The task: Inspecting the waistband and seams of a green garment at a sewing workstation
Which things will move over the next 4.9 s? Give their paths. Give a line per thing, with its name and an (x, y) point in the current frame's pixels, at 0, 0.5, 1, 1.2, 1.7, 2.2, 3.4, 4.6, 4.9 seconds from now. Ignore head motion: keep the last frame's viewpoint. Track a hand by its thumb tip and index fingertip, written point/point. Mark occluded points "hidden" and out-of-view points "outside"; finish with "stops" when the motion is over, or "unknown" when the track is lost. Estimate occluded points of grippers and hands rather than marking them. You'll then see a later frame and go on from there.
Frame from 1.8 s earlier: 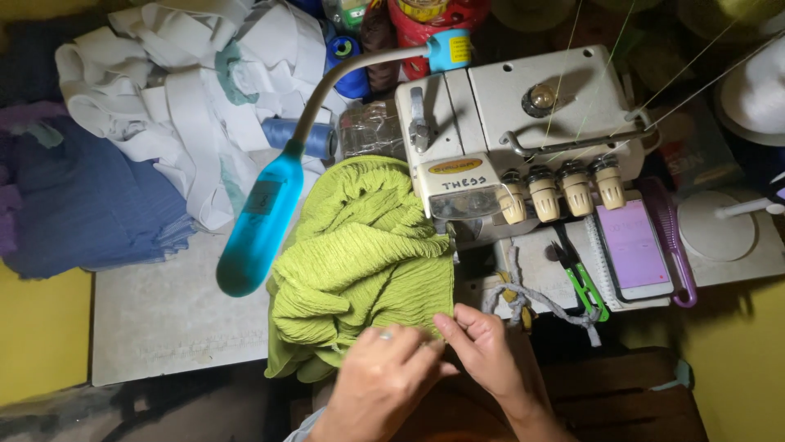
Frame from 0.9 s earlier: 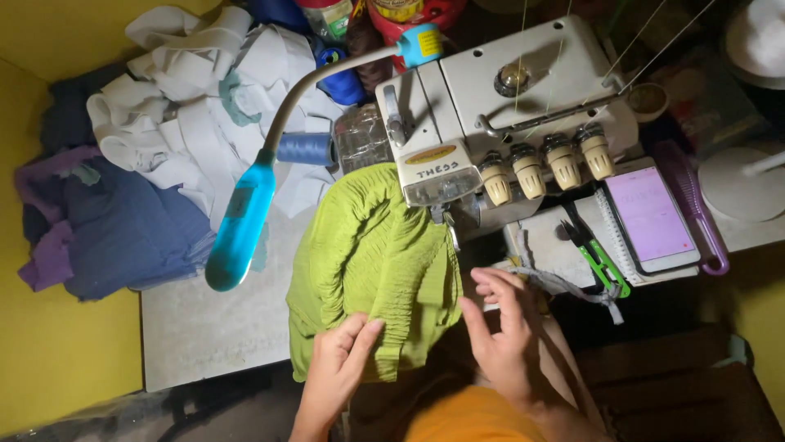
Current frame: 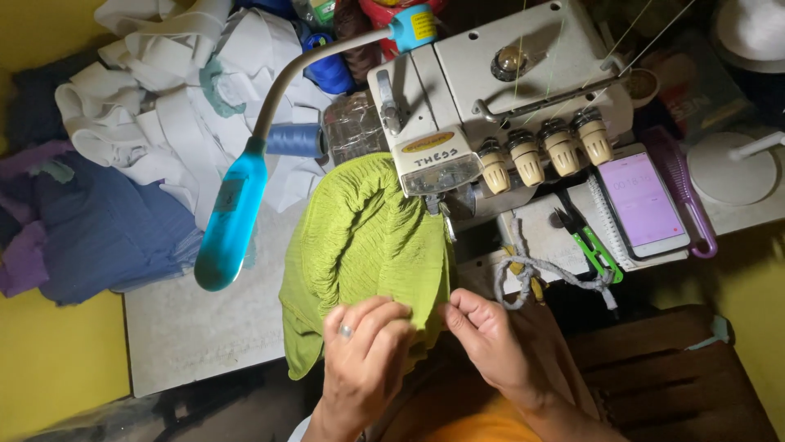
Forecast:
green crinkled garment: (365, 255) (364, 254) (359, 253) (360, 252) (360, 252) (359, 253) (358, 256) (353, 260) (345, 253)
left hand: (408, 334)/(410, 331) (432, 348)/(435, 338) (373, 315)/(374, 317) (383, 317)/(389, 316) (385, 317)/(391, 315) (386, 320)/(391, 317) (389, 323)/(394, 320) (431, 309)/(433, 304) (425, 259)/(428, 276)
right hand: (440, 308)/(441, 325) (442, 338)/(444, 347) (450, 289)/(458, 282) (435, 294)/(450, 284) (435, 298)/(449, 286) (435, 301)/(446, 309) (440, 312)/(445, 311) (473, 330)/(464, 327) (495, 280)/(467, 278)

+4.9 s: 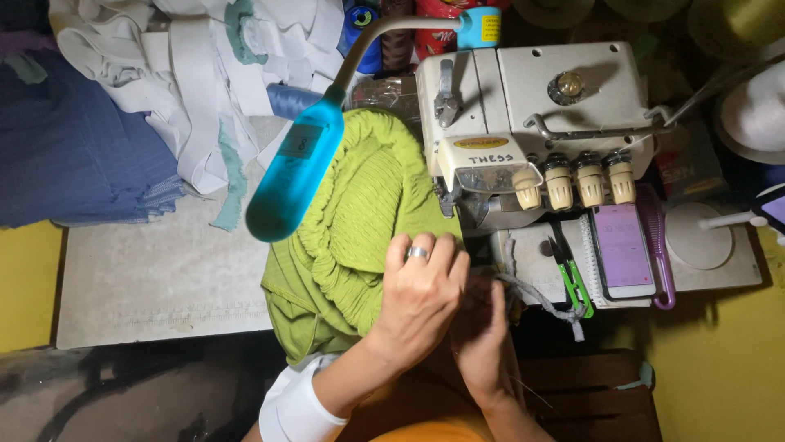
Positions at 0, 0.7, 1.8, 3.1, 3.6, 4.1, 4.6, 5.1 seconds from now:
green crinkled garment: (358, 233) (361, 231) (378, 282) (388, 280) (351, 244) (357, 253) (362, 252) (364, 254)
left hand: (454, 255)/(452, 273) (427, 353)/(415, 340) (387, 434)/(390, 422) (328, 303)/(312, 307) (319, 326)/(315, 280) (400, 280)/(418, 263) (432, 288)/(408, 265) (430, 300)/(420, 282)
right hand: (494, 291)/(468, 284) (450, 256)/(448, 248) (456, 317)/(429, 306) (416, 368)/(417, 350) (421, 340)/(430, 342) (412, 347)/(412, 353) (425, 351)/(426, 360) (427, 354)/(421, 356)

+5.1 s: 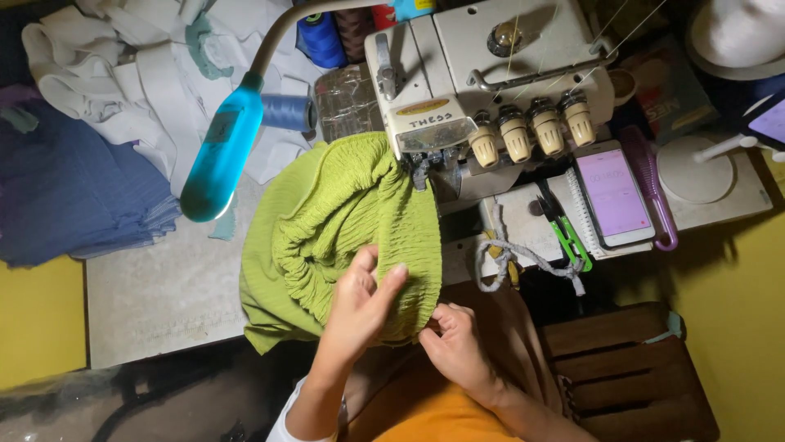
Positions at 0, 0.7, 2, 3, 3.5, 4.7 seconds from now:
green crinkled garment: (341, 236) (340, 235) (340, 238) (331, 212) (338, 208) (355, 223)
left hand: (403, 268)/(395, 254) (380, 277)/(373, 241) (409, 308)/(395, 333) (427, 220)/(426, 227) (401, 284)/(401, 263) (421, 338)/(430, 324)
right hand: (420, 325)/(414, 327) (409, 329)/(407, 325) (421, 338)/(426, 349) (437, 268)/(438, 273) (437, 241)/(437, 249) (427, 292)/(434, 297)

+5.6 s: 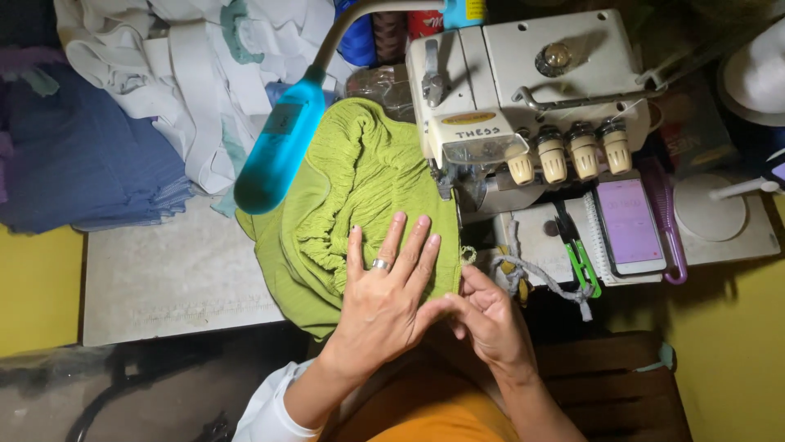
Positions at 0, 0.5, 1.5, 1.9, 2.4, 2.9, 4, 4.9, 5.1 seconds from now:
green crinkled garment: (353, 211) (347, 195) (326, 205) (325, 226) (320, 233) (299, 239) (332, 332) (359, 401) outside
green thread snips: (577, 255) (577, 255) (577, 255) (573, 248) (560, 261) (431, 220) (557, 244) stops
left hand: (452, 298)/(439, 238) (427, 254)/(441, 218) (424, 204)/(404, 160) (403, 226)/(379, 184) (397, 254)/(388, 210) (394, 255)/(373, 217) (299, 314)/(269, 288) (324, 326)/(318, 301) (283, 358)/(292, 329)
right hand: (446, 295)/(442, 262) (449, 242)/(456, 250) (688, 248)/(696, 241) (559, 264)/(573, 251) (575, 274)/(571, 257) (427, 231)/(432, 219) (380, 312)/(386, 305) outside outside

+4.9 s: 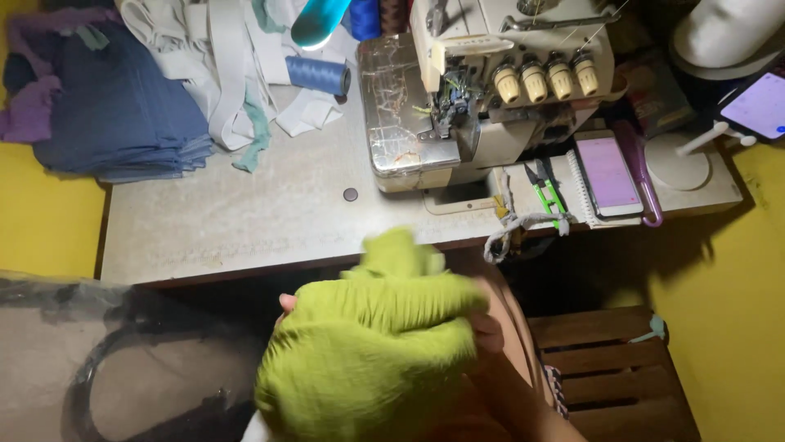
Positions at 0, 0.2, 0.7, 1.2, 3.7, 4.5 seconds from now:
green crinkled garment: (368, 346) (372, 349) (498, 322) outside hidden hidden
left hand: (331, 294)/(325, 274) (304, 274)/(310, 260) (357, 284)/(334, 274) (583, 333)/(591, 322) (463, 267)/(472, 227) (446, 209)/(448, 198)
right hand: (436, 353)/(434, 353) (493, 341)/(488, 339) (635, 338)/(682, 334) outside (596, 440)/outside (529, 372)/(572, 362)

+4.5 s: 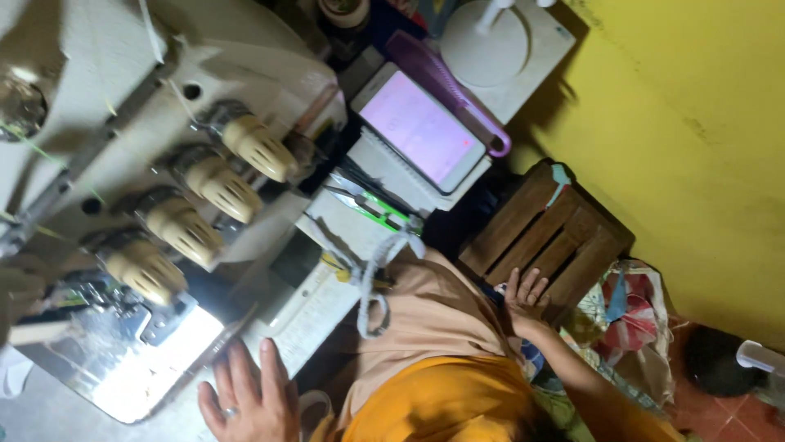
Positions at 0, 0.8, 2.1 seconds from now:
left hand: (275, 365)/(267, 346) (259, 369)/(248, 355) (259, 384)/(251, 357)
right hand: (487, 308)/(515, 271) (494, 302)/(514, 270) (520, 301)/(516, 277)

